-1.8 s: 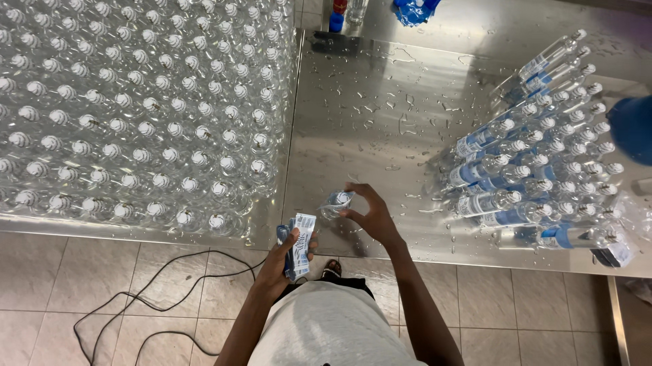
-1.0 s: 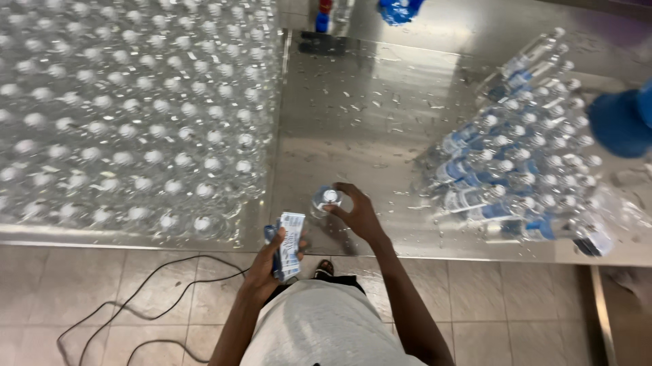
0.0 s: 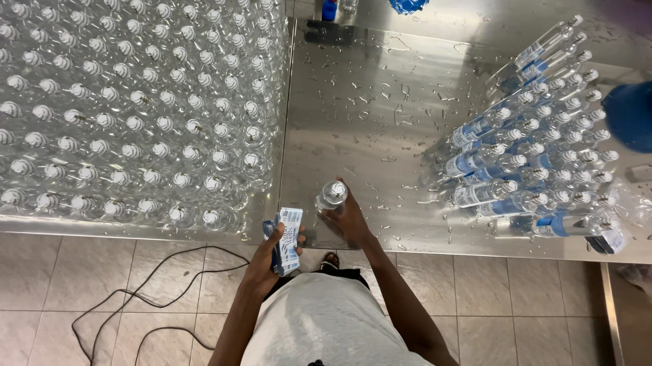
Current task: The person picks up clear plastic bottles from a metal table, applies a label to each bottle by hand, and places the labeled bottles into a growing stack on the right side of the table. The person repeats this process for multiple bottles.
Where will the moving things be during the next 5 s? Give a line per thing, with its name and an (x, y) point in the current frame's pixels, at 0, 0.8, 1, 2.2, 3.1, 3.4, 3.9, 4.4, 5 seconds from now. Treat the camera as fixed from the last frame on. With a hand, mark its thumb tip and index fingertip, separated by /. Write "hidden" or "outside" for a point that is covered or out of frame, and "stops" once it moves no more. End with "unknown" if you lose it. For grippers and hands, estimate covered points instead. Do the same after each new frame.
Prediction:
stack of blue and white labels: (286, 241) (307, 238) (309, 238) (276, 254) (304, 254) (305, 252) (299, 250) (294, 244) (297, 241)
clear plastic bottle with white cap: (332, 196) (399, 218) (465, 215) (498, 219) stops
clear plastic bottle with white cap: (256, 171) (256, 171) (256, 171) (317, 194) (337, 197) stops
blue and white sleeve label: (329, 200) (392, 219) (457, 216) (485, 220) stops
blue and white sleeve label: hidden hidden hidden hidden (322, 233) (319, 233) (318, 228) (339, 192) (339, 189)
left hand: (282, 226)/(298, 226) (304, 223)/(319, 223) (306, 223)/(319, 219) (271, 239)/(289, 236) (319, 232)/(321, 234) (318, 232)/(318, 232) (304, 230)/(312, 231) (294, 225)/(309, 222) (299, 222)/(312, 221)
right hand: (319, 212)/(340, 177) (388, 214)/(413, 206) (441, 213)/(486, 221) (303, 205)/(323, 188) (331, 226)/(332, 215) (322, 232)/(323, 207) (334, 219)/(335, 211) (352, 185)/(353, 179) (343, 205)/(351, 182)

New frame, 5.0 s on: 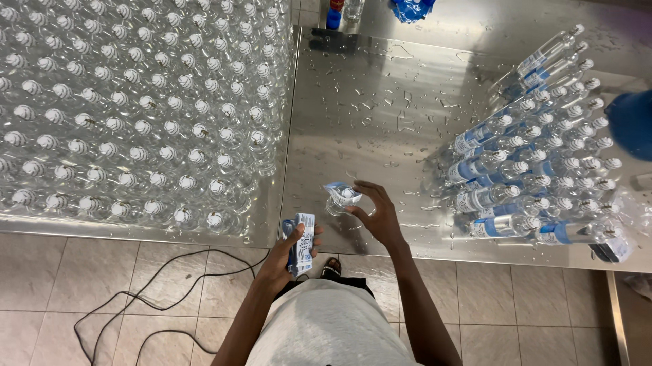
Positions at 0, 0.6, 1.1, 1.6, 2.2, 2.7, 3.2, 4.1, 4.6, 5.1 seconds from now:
stack of blue and white labels: (301, 244) (295, 248) (299, 248) (300, 248) (333, 242) (348, 243) (352, 244) (340, 250) (336, 251) (303, 247)
clear plastic bottle with white cap: (340, 201) (343, 202) (343, 201) (343, 202) (455, 241) (555, 231) (553, 230) (558, 224) (558, 226) (553, 229)
blue and white sleeve label: (342, 193) (349, 194) (340, 205) (341, 206) (450, 239) (549, 231) (544, 229) (545, 226) (543, 226) (540, 229)
left hand: (302, 225)/(315, 224) (297, 228)/(310, 226) (302, 229)/(314, 228) (303, 228)/(316, 227) (337, 225)/(347, 225) (353, 227)/(360, 226) (358, 228)/(363, 228) (344, 234)/(350, 233) (341, 235)/(347, 234) (304, 230)/(313, 226)
right hand: (346, 209)/(354, 186) (341, 209)/(360, 178) (330, 217)/(349, 191) (326, 214)/(355, 184) (440, 240)/(470, 234) (525, 231)/(563, 235) (517, 232)/(549, 240) (515, 234)/(533, 232) (515, 234)/(540, 237) (391, 213)/(424, 215)

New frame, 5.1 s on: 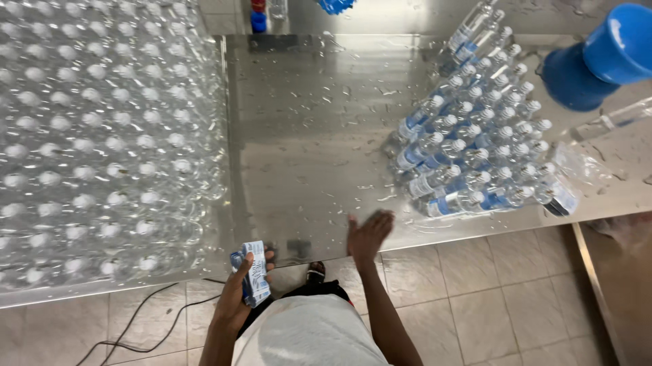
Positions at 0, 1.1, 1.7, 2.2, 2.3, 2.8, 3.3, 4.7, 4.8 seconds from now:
stack of blue and white labels: (254, 272) (218, 277) (228, 272) (257, 276) (254, 278) (249, 279) (239, 269) (233, 274) (233, 274)
clear plastic bottle with white cap: (197, 176) (197, 176) (273, 215) stops
blue and white sleeve label: hidden hidden hidden (255, 269) (255, 270) (250, 270) (255, 222) (270, 221) (271, 219)
left hand: (250, 255)/(264, 248) (209, 261)/(230, 255) (225, 251)/(245, 251) (272, 252)/(273, 254) (275, 251)/(273, 249) (261, 256)/(269, 254) (235, 248)/(257, 246) (231, 255)/(249, 252) (231, 255)/(249, 252)
right hand: (349, 215)/(382, 210) (196, 206)/(210, 174) (260, 230)/(279, 202) (270, 258)/(271, 235) (271, 258)/(272, 240) (270, 253)/(266, 237) (282, 204)/(275, 197) (282, 226)/(289, 205) (281, 227)/(290, 204)

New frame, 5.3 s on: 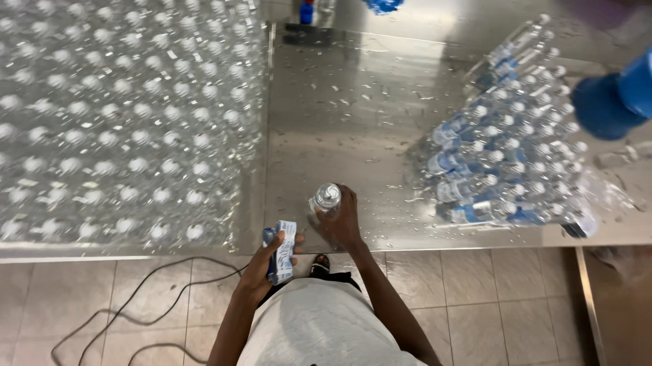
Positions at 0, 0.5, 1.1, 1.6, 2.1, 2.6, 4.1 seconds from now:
stack of blue and white labels: (282, 251) (280, 252) (248, 277) (250, 278) (289, 260) (292, 264) (279, 244)
clear plastic bottle with white cap: (325, 199) (443, 186) stops
clear plastic bottle with white cap: (206, 232) (206, 232) (206, 232) (236, 229) (317, 200) stops
blue and white sleeve label: (322, 203) (433, 188) stops
blue and white sleeve label: hidden hidden hidden hidden hidden (303, 253) (319, 197)
left hand: (283, 232)/(297, 232) (281, 234)/(294, 230) (249, 262)/(266, 254) (252, 264)/(270, 255) (293, 239)/(308, 246) (304, 241)/(313, 247) (276, 228)/(294, 229)
right hand: (316, 209)/(337, 185) (408, 200)/(448, 203) (228, 228)/(226, 205) (229, 237)/(242, 211) (326, 219)/(342, 201) (308, 249)/(310, 228) (337, 187)/(335, 185)

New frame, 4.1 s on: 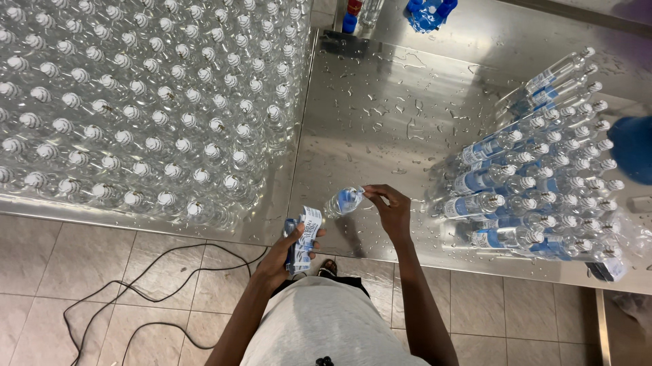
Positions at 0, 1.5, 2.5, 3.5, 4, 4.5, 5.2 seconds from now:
stack of blue and white labels: (303, 240) (304, 243) (307, 244) (303, 242) (301, 242) (301, 245) (322, 246)
clear plastic bottle with white cap: (340, 204) (340, 204) (340, 204) (344, 202) (343, 201) (343, 201) (488, 224)
blue and white sleeve label: (347, 199) (358, 182) (350, 199) (348, 197) (340, 202) (338, 204) (474, 225)
left hand: (303, 224)/(319, 228) (304, 225)/(319, 229) (309, 224)/(325, 231) (304, 224)/(318, 229) (303, 225)/(318, 229) (303, 227)/(317, 232) (327, 229)/(338, 235)
right hand: (366, 193)/(364, 190) (375, 183)/(376, 177) (365, 199)/(365, 194) (343, 215)/(355, 187) (337, 217)/(352, 185) (328, 217)/(353, 182) (438, 234)/(484, 243)

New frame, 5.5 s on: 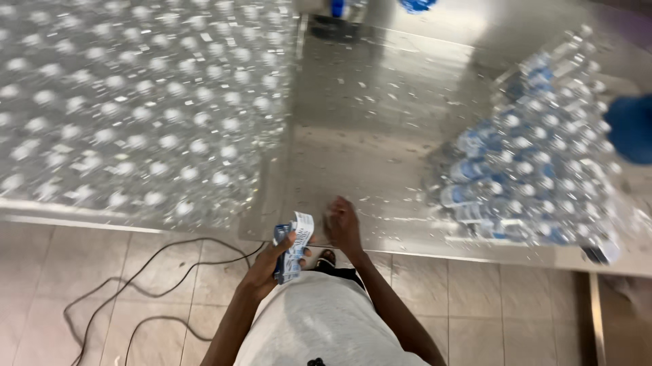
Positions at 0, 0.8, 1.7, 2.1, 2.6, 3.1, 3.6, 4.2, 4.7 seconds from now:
stack of blue and white labels: (292, 247) (272, 250) (317, 262) (310, 258) (305, 248) (302, 243) stops
clear plastic bottle with white cap: (230, 186) (298, 195) (341, 194) stops
blue and white sleeve label: hidden hidden (335, 246) (331, 233) (346, 182) (353, 187) (348, 189) (346, 189) (337, 196)
left hand: (295, 231)/(308, 232) (272, 228)/(295, 235) (333, 240)/(342, 252) (321, 234)/(330, 239) (308, 236)/(322, 237) (302, 233)/(317, 232) stops
right hand: (331, 213)/(339, 198) (293, 204)/(315, 186) (346, 239)/(351, 220) (347, 222)/(351, 213) (362, 179)/(364, 171) (360, 177)/(358, 166) (359, 196)/(361, 179) (341, 203)/(359, 165) (331, 206)/(347, 177)

